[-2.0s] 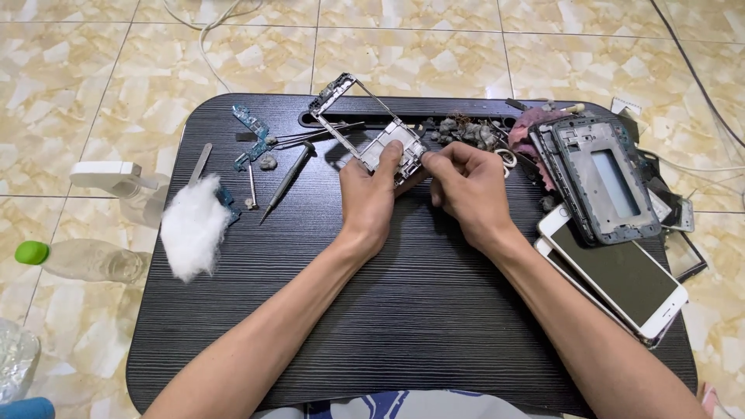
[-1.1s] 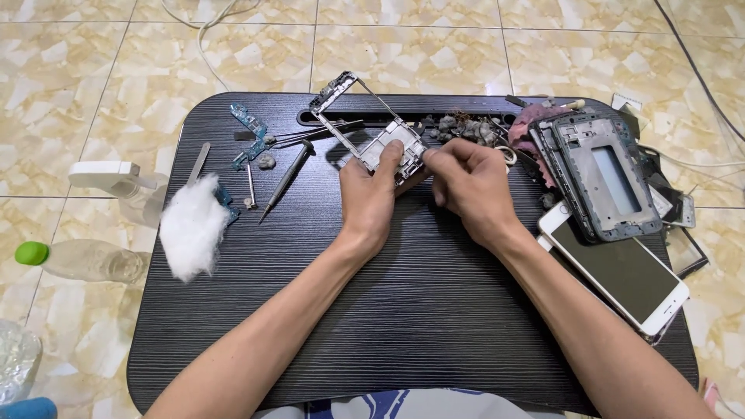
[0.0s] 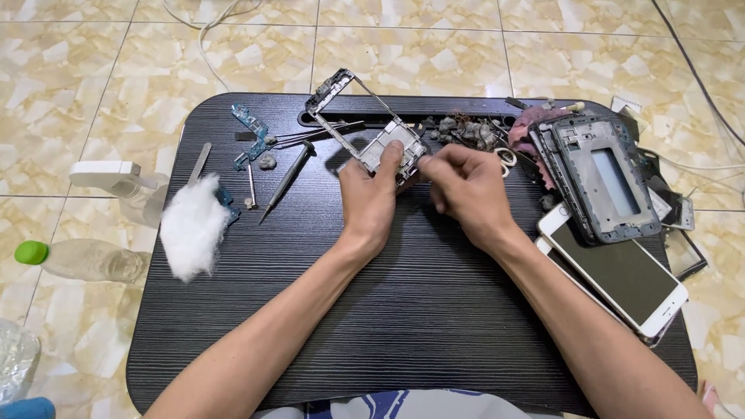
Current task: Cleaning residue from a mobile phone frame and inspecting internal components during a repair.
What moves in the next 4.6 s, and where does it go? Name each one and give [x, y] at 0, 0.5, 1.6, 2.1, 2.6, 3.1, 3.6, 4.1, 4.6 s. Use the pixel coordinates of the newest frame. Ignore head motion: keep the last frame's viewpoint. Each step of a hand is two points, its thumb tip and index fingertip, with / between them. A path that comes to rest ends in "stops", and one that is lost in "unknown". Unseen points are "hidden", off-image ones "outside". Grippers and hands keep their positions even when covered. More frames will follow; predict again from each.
left hand: [390, 151]/[392, 165] [394, 151]/[397, 162] [389, 148]/[388, 168] [391, 155]/[405, 165] [394, 148]/[403, 152] stops
right hand: [418, 157]/[418, 175] [411, 165]/[411, 182] [410, 169]/[407, 185] [419, 160]/[420, 179] [419, 164]/[419, 178] stops

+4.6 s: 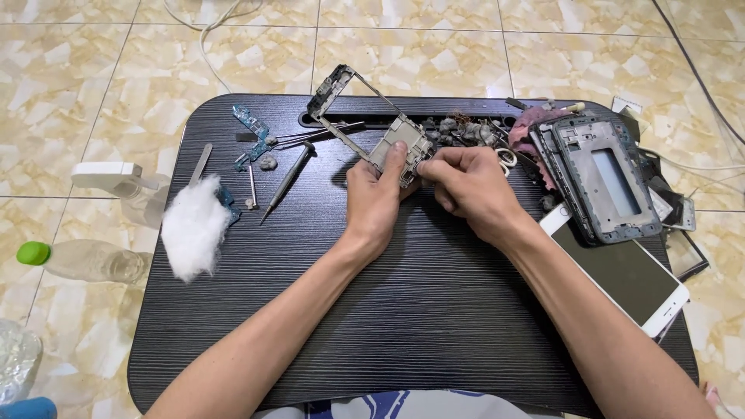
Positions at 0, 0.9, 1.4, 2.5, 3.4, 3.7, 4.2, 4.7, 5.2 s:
left hand: [397, 153]/[403, 149] [394, 156]/[401, 155] [394, 158]/[400, 159] [395, 156]/[401, 157] [392, 150]/[401, 169] [393, 152]/[403, 168] [393, 140]/[394, 168] stops

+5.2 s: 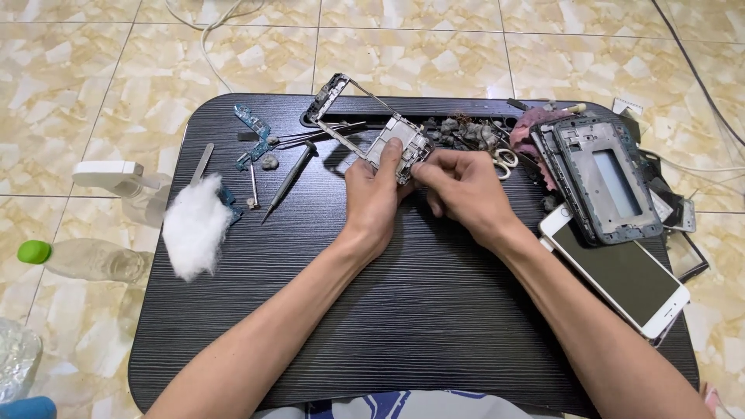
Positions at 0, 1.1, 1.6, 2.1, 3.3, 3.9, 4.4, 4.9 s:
left hand: [392, 138]/[390, 170] [398, 141]/[393, 173] [395, 139]/[394, 167] [386, 129]/[396, 165] [391, 132]/[402, 158] [387, 141]/[393, 168] [390, 141]/[394, 169] [394, 142]/[399, 168]
right hand: [412, 164]/[413, 183] [411, 169]/[410, 186] [411, 164]/[410, 181] [411, 163]/[407, 179] [420, 158]/[418, 175] [425, 152]/[421, 169] [417, 159]/[415, 176] [420, 158]/[419, 173]

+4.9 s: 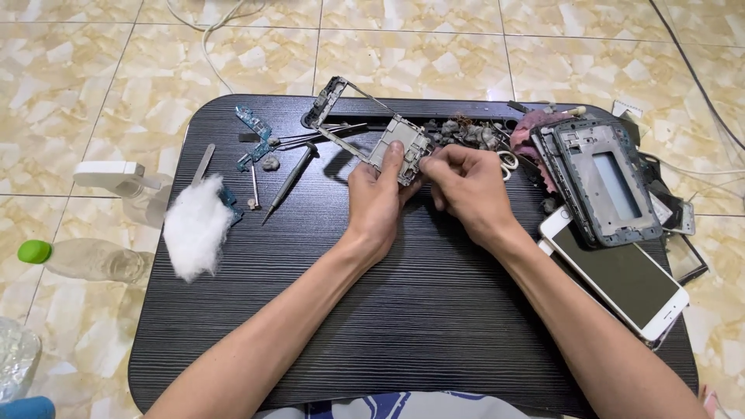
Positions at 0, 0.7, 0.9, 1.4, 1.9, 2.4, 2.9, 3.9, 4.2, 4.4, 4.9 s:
metal phone frame: [380, 139] [378, 138] [385, 137] [386, 137] [414, 155] [421, 139] [423, 160] [423, 171] stops
left hand: [395, 143]/[400, 169] [395, 143]/[396, 170] [396, 145]/[401, 159] [394, 150]/[402, 155] [426, 166]/[427, 165] [401, 140]/[399, 133] [408, 152]/[390, 127] [417, 173]/[413, 121] stops
right hand: [421, 159]/[419, 174] [424, 158]/[423, 175] [419, 157]/[418, 175] [415, 158]/[417, 177] [450, 138]/[447, 148] [430, 152]/[422, 159] [428, 171]/[422, 159] [431, 169]/[416, 154] stops

